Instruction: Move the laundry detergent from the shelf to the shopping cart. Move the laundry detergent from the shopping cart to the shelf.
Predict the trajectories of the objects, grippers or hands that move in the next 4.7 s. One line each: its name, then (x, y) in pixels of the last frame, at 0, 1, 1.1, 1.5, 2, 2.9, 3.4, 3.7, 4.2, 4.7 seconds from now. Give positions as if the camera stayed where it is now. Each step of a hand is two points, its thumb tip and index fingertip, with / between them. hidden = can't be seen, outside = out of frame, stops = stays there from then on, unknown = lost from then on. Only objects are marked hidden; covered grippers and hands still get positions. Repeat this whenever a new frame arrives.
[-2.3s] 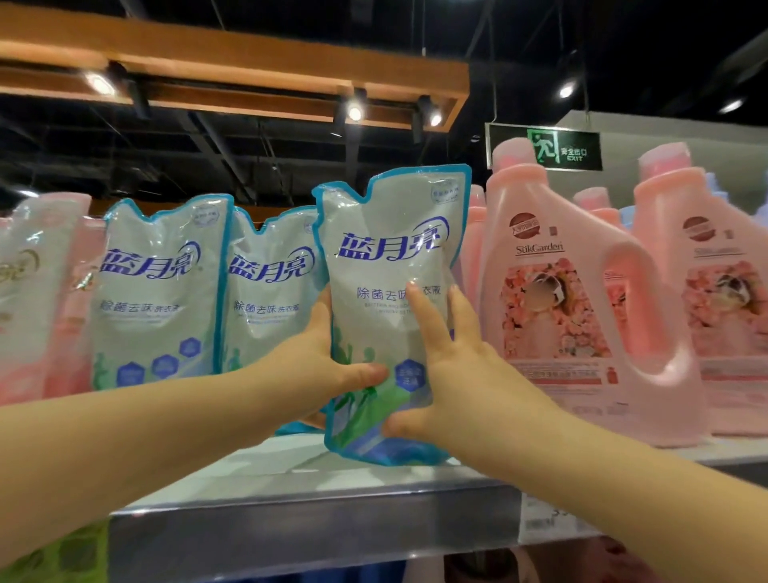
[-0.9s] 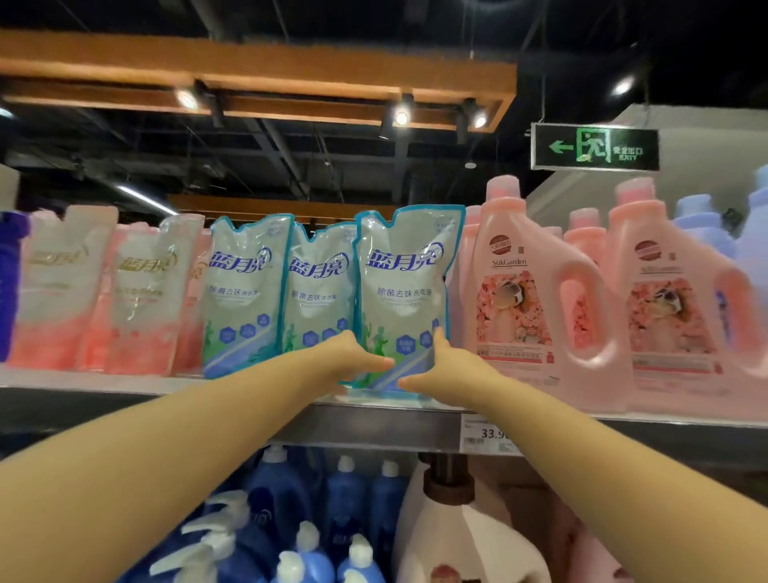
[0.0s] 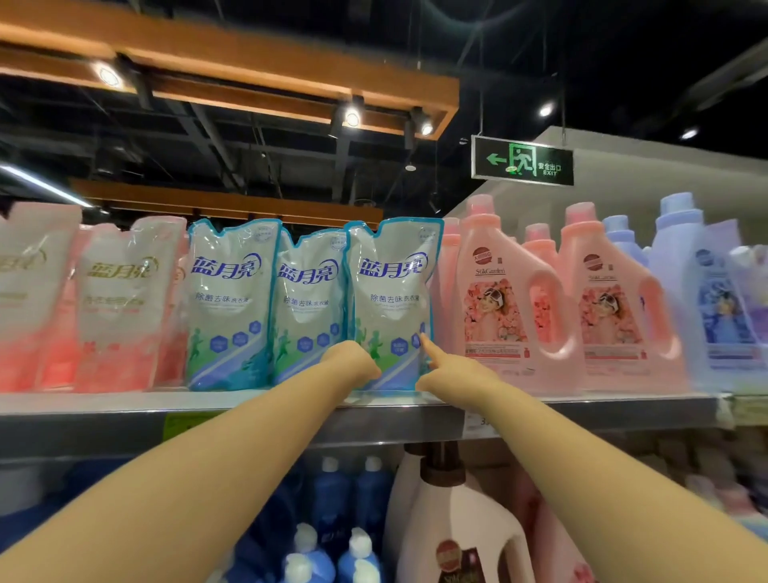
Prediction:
left hand: (371, 365)/(357, 360) outside outside unknown
right hand: (425, 381)/(415, 328) outside outside unknown

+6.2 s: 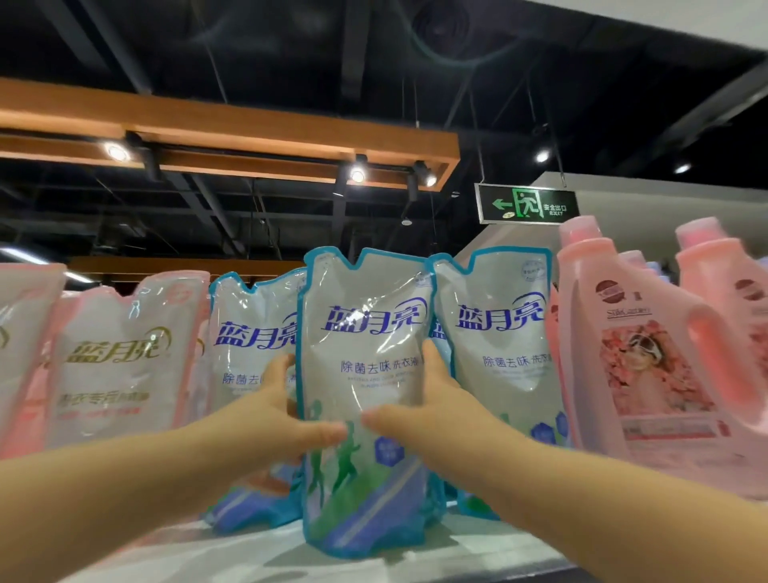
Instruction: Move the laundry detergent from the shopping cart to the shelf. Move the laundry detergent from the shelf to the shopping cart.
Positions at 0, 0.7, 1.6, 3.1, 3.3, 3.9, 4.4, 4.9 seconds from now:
blue and white detergent pouch: (366, 403) (378, 392) (389, 384) (398, 366) stops
left hand: (348, 432)/(315, 359) (369, 462)/(311, 369) (379, 449)/(315, 335) outside/(614, 485) unknown
right hand: (358, 408)/(399, 336) (387, 479)/(389, 358) (428, 470)/(429, 345) unknown

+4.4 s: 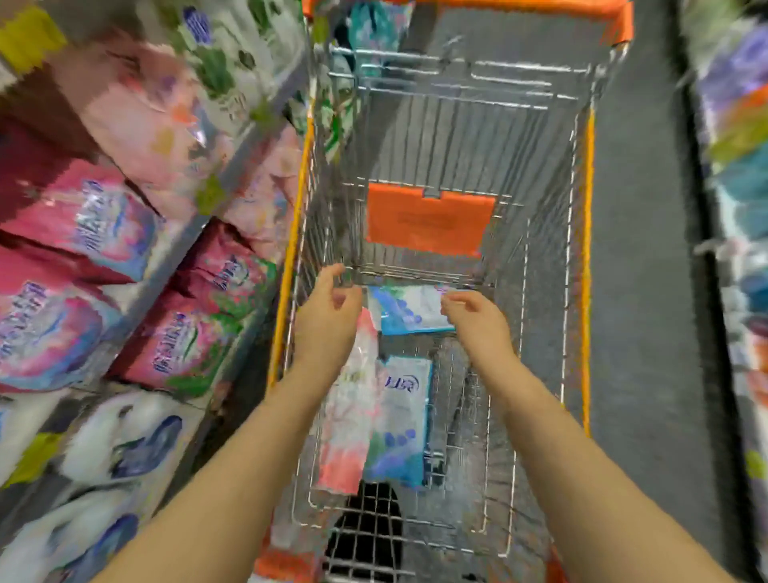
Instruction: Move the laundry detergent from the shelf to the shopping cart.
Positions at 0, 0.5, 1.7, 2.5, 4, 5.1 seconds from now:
blue and white detergent pouch: (402, 418) (404, 408) (482, 351) hidden hidden hidden
left hand: (361, 284)/(347, 265) (407, 409)/(388, 386) (469, 352)/(458, 344) unknown
right hand: (441, 302)/(438, 298) (418, 413)/(431, 421) (486, 355)/(482, 364) unknown

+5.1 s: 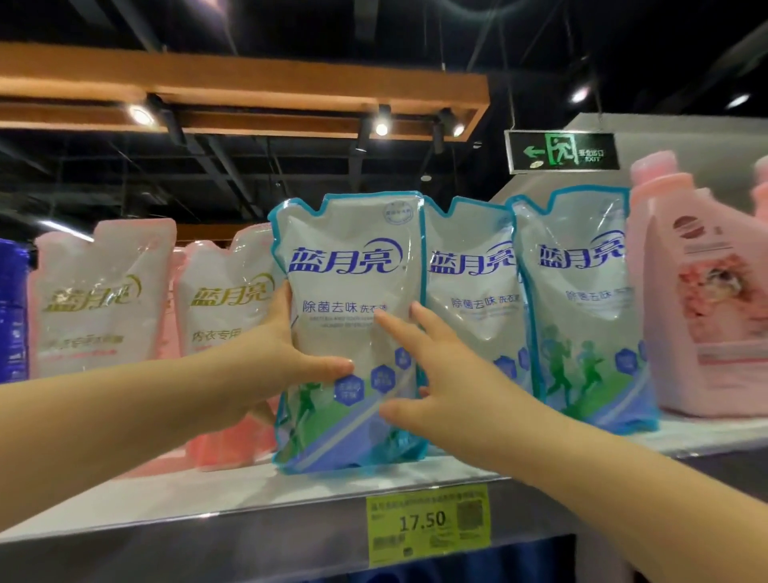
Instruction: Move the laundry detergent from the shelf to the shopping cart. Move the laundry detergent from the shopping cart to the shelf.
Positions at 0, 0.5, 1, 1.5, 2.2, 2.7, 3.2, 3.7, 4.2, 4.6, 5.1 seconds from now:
blue and white detergent pouch: (350, 331) (353, 329) (358, 325) (367, 312) stops
left hand: (352, 366)/(293, 273) (364, 364)/(294, 279) (368, 361)/(292, 280) (389, 307)/(309, 225) unknown
right hand: (376, 400)/(361, 295) (372, 402)/(374, 302) (372, 421)/(371, 306) (469, 406)/(462, 305) unknown

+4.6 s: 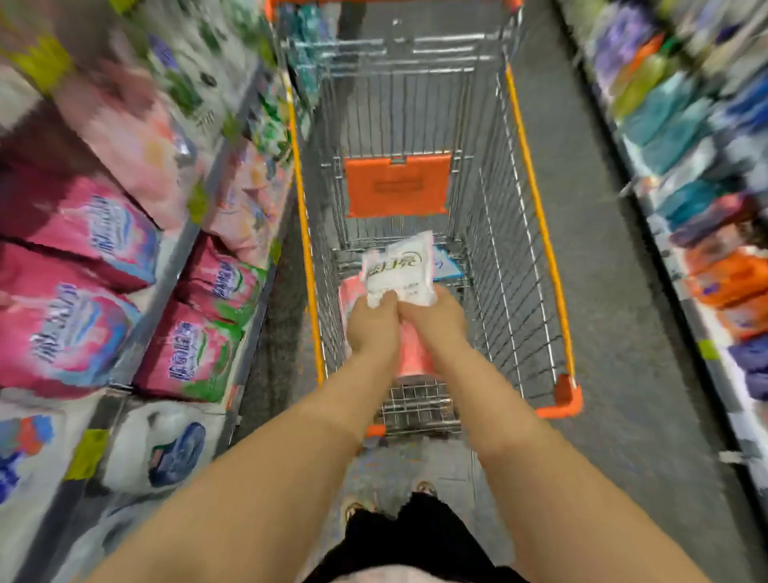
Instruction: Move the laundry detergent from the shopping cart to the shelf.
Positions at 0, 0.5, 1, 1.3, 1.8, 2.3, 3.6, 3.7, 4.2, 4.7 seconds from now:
left hand: (395, 288)/(391, 293) (129, 369)/(128, 321) unknown
right hand: (386, 305)/(404, 293) (110, 431)/(243, 268) unknown

